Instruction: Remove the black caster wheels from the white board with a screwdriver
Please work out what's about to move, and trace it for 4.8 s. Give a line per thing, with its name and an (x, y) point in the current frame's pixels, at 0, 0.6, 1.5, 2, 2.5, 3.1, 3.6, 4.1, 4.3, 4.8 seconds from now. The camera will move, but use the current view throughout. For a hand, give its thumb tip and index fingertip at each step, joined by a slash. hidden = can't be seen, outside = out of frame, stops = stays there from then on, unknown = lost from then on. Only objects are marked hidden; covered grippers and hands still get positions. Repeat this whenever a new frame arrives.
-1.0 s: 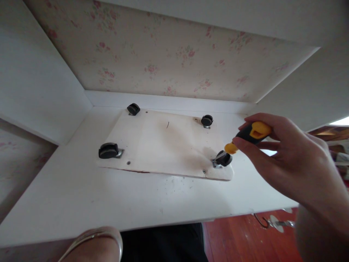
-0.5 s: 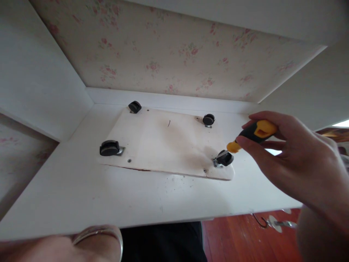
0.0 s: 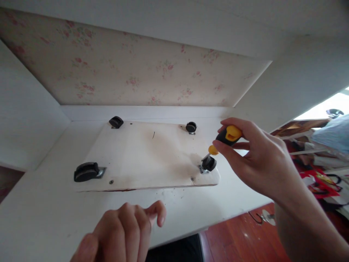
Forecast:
yellow and black screwdriver: (218, 144) (220, 143) (216, 147) (212, 147) (214, 145) stops
left hand: (111, 234)/outside (134, 185)/(145, 203) (147, 171)/(150, 184) (211, 162)/(206, 151) (218, 151)/(212, 145) (222, 151)/(218, 141) (222, 152)/(216, 146) (222, 154)/(218, 149) (223, 154)/(219, 147) (220, 151)/(215, 145)
right hand: (220, 143)/(222, 123) (222, 143)/(226, 119) (216, 145)/(217, 127) (207, 137)/(204, 128) (215, 131)/(208, 129) (216, 131)/(207, 123) (216, 134)/(211, 128) (219, 135)/(207, 125) (215, 135)/(213, 130) (218, 132)/(214, 124)

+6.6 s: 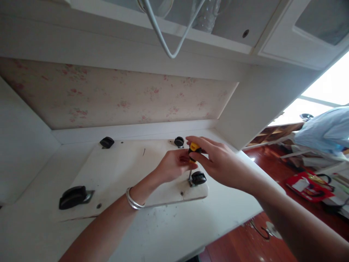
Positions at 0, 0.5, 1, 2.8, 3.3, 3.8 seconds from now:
left hand: (198, 168)/(196, 164) (199, 166)/(195, 161) (198, 167)/(195, 158) (180, 181)/(180, 174) (46, 254)/(57, 246) (84, 203)/(85, 187)
right hand: (192, 153)/(185, 141) (192, 152)/(185, 141) (190, 154)/(184, 137) (190, 160)/(186, 144) (189, 162)/(186, 146) (199, 158)/(200, 142)

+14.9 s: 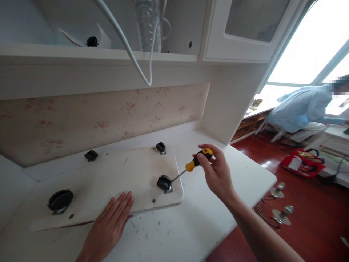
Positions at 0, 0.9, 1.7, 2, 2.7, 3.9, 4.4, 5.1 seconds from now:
yellow and black screwdriver: (193, 164) (190, 164) (167, 163) (165, 163) (163, 163) (174, 160) (172, 159) (171, 160)
left hand: (126, 215)/(133, 200) (126, 216)/(133, 201) (126, 216)/(130, 202) (125, 216)/(130, 202) (163, 173)/(158, 160) (180, 163)/(176, 158) (180, 162)/(174, 160) (178, 162)/(172, 159)
right hand: (200, 156)/(203, 147) (193, 155)/(194, 145) (168, 147)/(160, 138) (165, 145)/(160, 139) (160, 145)/(157, 141) (168, 146)/(166, 146) (167, 146)/(164, 144) (165, 147)/(163, 143)

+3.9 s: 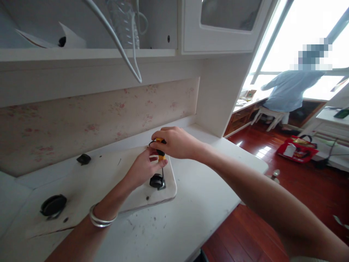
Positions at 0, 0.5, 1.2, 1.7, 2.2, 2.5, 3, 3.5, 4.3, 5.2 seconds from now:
yellow and black screwdriver: (161, 156) (160, 156) (158, 157) (159, 155) (158, 156) (158, 156) (158, 155) (157, 155) (157, 156) (149, 160)
left hand: (168, 158)/(165, 154) (168, 158)/(164, 156) (167, 158)/(162, 155) (166, 159)/(162, 156) (164, 160)/(162, 156) (163, 159)/(160, 156) (165, 160)/(163, 157) (164, 160)/(162, 156) (163, 159)/(160, 157) outside
right hand: (153, 143)/(153, 144) (151, 143)/(151, 141) (149, 144)/(149, 141) (153, 146)/(145, 142) (151, 146)/(151, 142) (152, 146)/(145, 139) (150, 147)/(152, 142) (148, 148)/(150, 141) (148, 148)/(145, 138) (146, 151)/(145, 141)

